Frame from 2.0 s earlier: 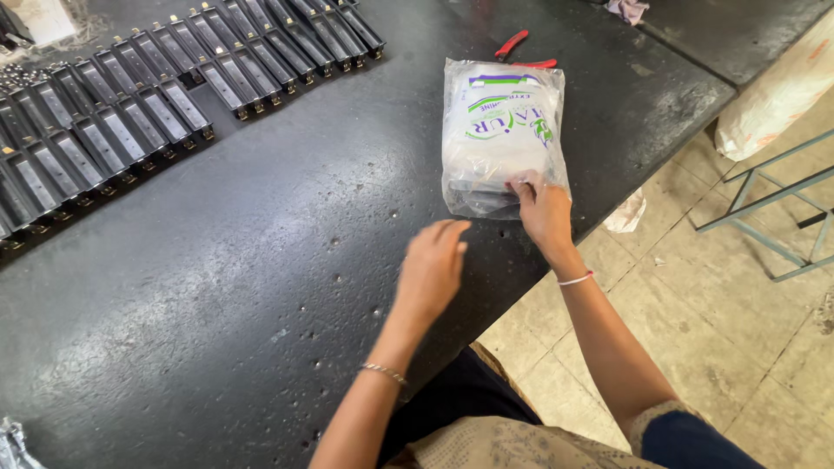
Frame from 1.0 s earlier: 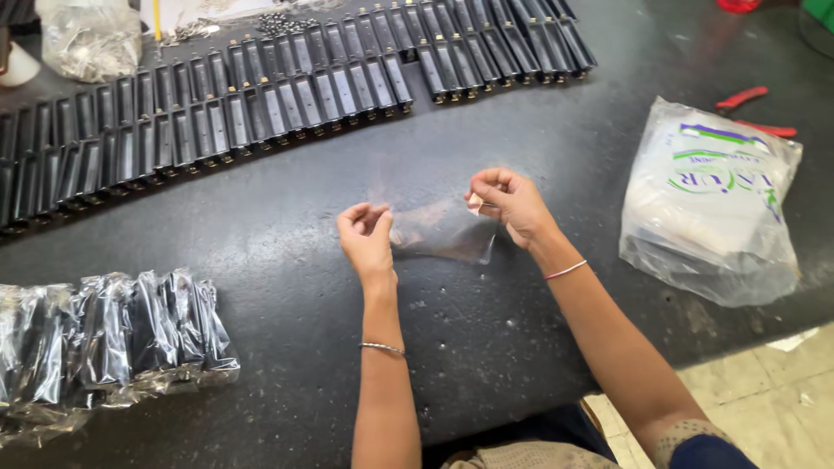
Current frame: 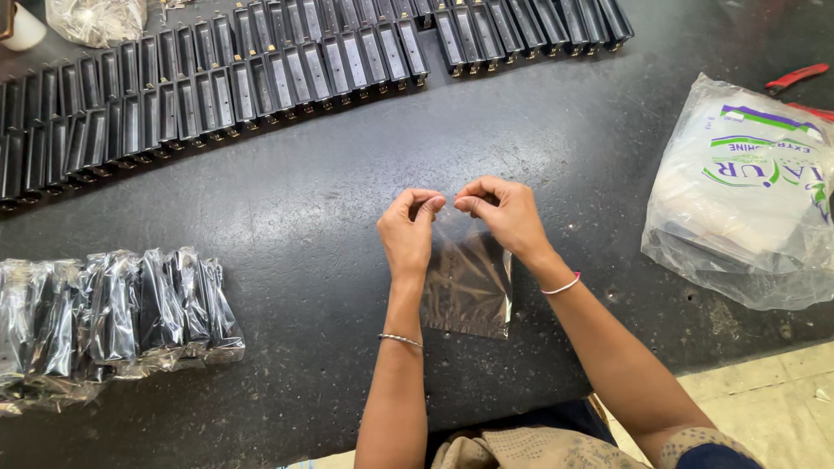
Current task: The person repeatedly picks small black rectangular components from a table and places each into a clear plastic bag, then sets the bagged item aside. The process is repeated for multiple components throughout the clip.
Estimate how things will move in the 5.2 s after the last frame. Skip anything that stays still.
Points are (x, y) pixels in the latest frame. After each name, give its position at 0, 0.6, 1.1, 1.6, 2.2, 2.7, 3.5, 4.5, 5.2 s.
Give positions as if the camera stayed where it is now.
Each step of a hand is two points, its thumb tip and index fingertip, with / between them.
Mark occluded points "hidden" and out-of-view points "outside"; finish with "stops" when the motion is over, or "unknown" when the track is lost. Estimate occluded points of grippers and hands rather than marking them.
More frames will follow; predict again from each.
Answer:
small clear plastic bag: (467, 276) (477, 278) (461, 274) (469, 284) (445, 240) (414, 283) (499, 163) (380, 194) (367, 197)
left hand: (439, 198)/(438, 198) (451, 197)/(454, 192) (424, 188)/(436, 202) (421, 187)/(434, 198) (405, 187)/(412, 179) (442, 201)/(449, 181) (416, 190)/(405, 179) (345, 205)/(307, 184) (413, 202)/(409, 169)
right hand: (461, 202)/(460, 200) (460, 190)/(467, 208) (463, 188)/(457, 197) (474, 191)/(466, 205) (502, 160)/(508, 194) (461, 250)/(437, 248) (463, 198)/(469, 137) (425, 243)/(423, 198) (431, 230)/(424, 193)

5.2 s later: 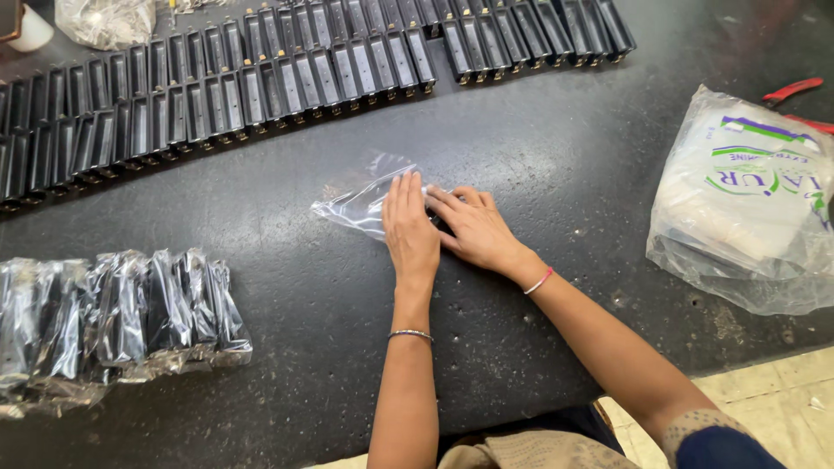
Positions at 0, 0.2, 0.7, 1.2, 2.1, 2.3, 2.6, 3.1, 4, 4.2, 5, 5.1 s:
small clear plastic bag: (371, 202) (373, 205) (379, 193) (381, 194) (400, 207) (406, 206) (414, 207) (412, 208) (438, 222) (437, 224) (463, 257) (463, 258)
black rectangular component: (456, 51) (456, 51) (459, 51) (501, 151) (468, 213) (440, 207) (429, 206) (422, 207) (422, 231) (426, 233) (469, 250) (469, 251)
left hand: (417, 208)/(414, 174) (422, 202)/(417, 173) (439, 196)/(431, 177) (441, 192)/(435, 174) (464, 202)/(454, 181) (471, 203)/(461, 182) (477, 205)/(467, 181) (483, 208)/(472, 180) (421, 215)/(424, 217) (428, 219)/(423, 219) (439, 215)/(387, 217) (450, 221)/(392, 217)
right hand: (434, 236)/(428, 198) (438, 223)/(430, 207) (445, 93)/(459, 54) (523, 145)/(528, 152) (485, 209)/(487, 217) (476, 213)/(467, 218) (465, 223)/(459, 220) (465, 226)/(459, 229) (500, 198)/(489, 194) (506, 193)/(495, 188) (514, 193)/(504, 187) (513, 195)/(502, 189)

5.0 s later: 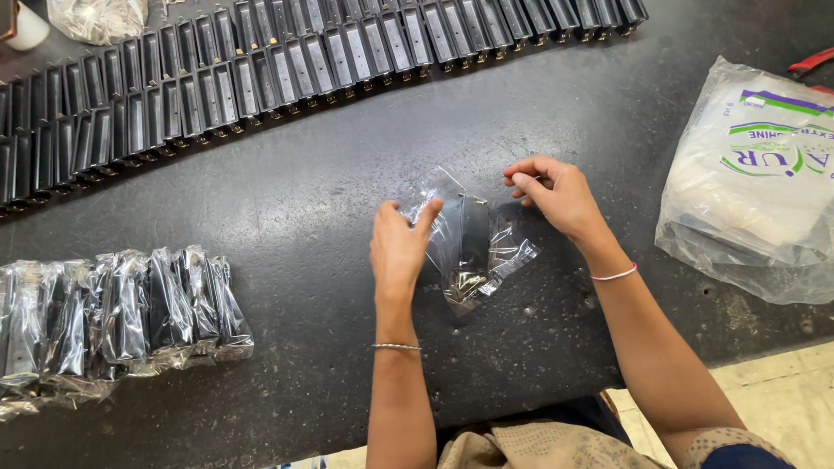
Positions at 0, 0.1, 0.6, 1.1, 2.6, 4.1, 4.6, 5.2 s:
small clear plastic bag: (467, 245) (467, 246) (469, 235) (468, 233) (463, 235) (468, 228) (463, 227) (473, 217)
black rectangular component: (472, 238) (472, 240) (471, 238) (466, 236) (463, 232) (465, 234) (460, 233) (469, 222)
left hand: (441, 203)/(390, 206) (453, 209)/(395, 206) (437, 208)/(419, 209) (436, 194)/(421, 184) (458, 199)/(444, 188) (474, 203)/(460, 189) (466, 198)/(465, 190) (475, 212)/(466, 196)
right hand: (518, 178)/(508, 173) (517, 180)/(506, 175) (495, 191)/(492, 184) (481, 198)/(480, 186) (468, 213)/(458, 190) (493, 181)/(493, 175) (494, 186)/(485, 184) (491, 204)/(475, 183)

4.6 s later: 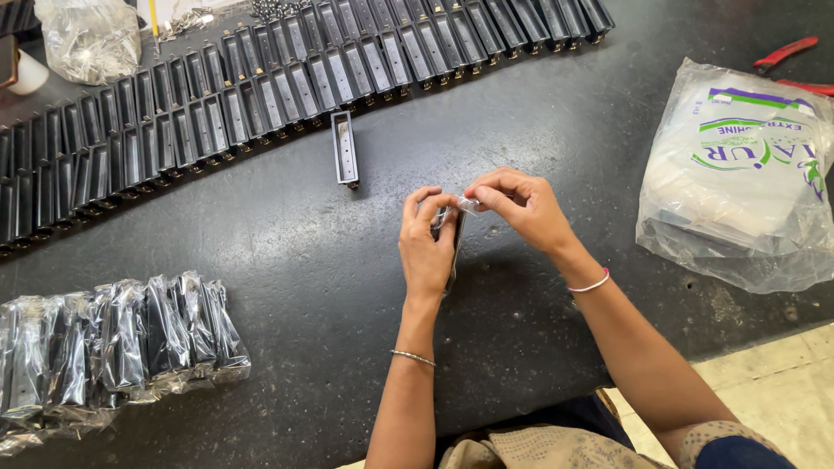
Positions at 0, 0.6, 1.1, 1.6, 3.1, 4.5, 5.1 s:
small clear plastic bag: (453, 237) (463, 227) (471, 228) (473, 226) (447, 214) (92, 293) hidden
black rectangular component: (451, 244) (458, 232) (467, 232) (467, 229) (444, 218) (94, 296) hidden
left hand: (454, 209)/(452, 201) (464, 221)/(453, 207) (471, 225)/(470, 203) (473, 224)/(471, 205) (448, 207)/(425, 187) (105, 262)/(89, 254) (339, 188)/(294, 153)
right hand: (481, 195)/(472, 194) (479, 213)/(462, 194) (481, 203)/(470, 196) (483, 199)/(481, 199) (461, 230)/(442, 190) (488, 185)/(480, 171) (469, 216)/(468, 196)

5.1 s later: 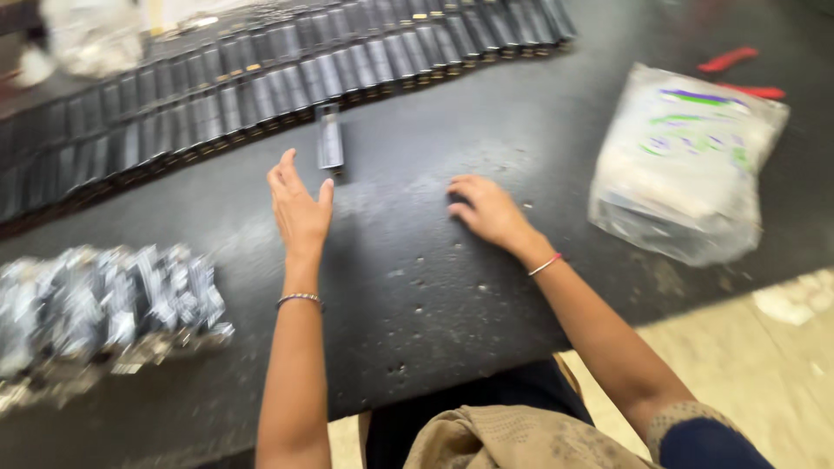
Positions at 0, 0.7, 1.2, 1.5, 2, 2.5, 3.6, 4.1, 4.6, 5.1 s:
black rectangular component: (330, 138) (416, 157) (436, 162) stops
left hand: (326, 179)/(282, 145) (426, 186)/(407, 165) (452, 188)/(415, 159) (458, 181)/(424, 151) (640, 238)/(665, 193) (648, 225)/(660, 188) (319, 168)/(363, 156) (413, 205)/(412, 197) (411, 197)/(415, 209) (419, 198)/(421, 198)
right hand: (448, 208)/(448, 190) (659, 192)/(669, 171) (673, 191)/(672, 171) (683, 181)/(675, 175) (666, 185)/(674, 187) (660, 193)/(677, 191) (495, 174)/(488, 177) (438, 203)/(443, 196) (445, 193)/(446, 200) (440, 188)/(448, 206)

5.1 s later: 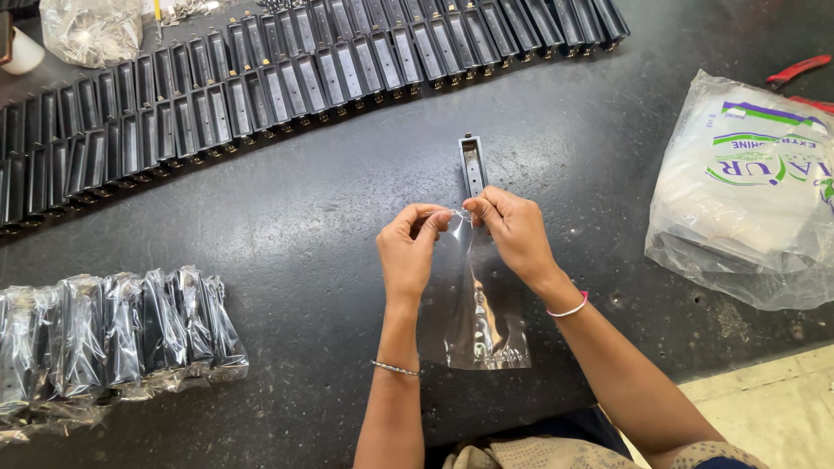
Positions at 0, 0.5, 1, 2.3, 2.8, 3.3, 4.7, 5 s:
small clear plastic bag: (472, 293) (462, 286) (470, 290) (470, 276) (446, 313) (439, 238) (398, 226) (388, 230)
left hand: (445, 210)/(446, 209) (435, 206)/(437, 208) (444, 214)/(445, 211) (413, 203)/(409, 229) (439, 200)/(455, 218) (517, 230)/(528, 225) (340, 227)/(333, 232) (338, 228)/(328, 232)
right hand: (468, 200)/(474, 219) (477, 199)/(476, 205) (466, 217)/(464, 211) (501, 203)/(493, 217) (476, 280)/(452, 280) (415, 256)/(379, 228) (386, 255)/(375, 212) (428, 274)/(417, 233)

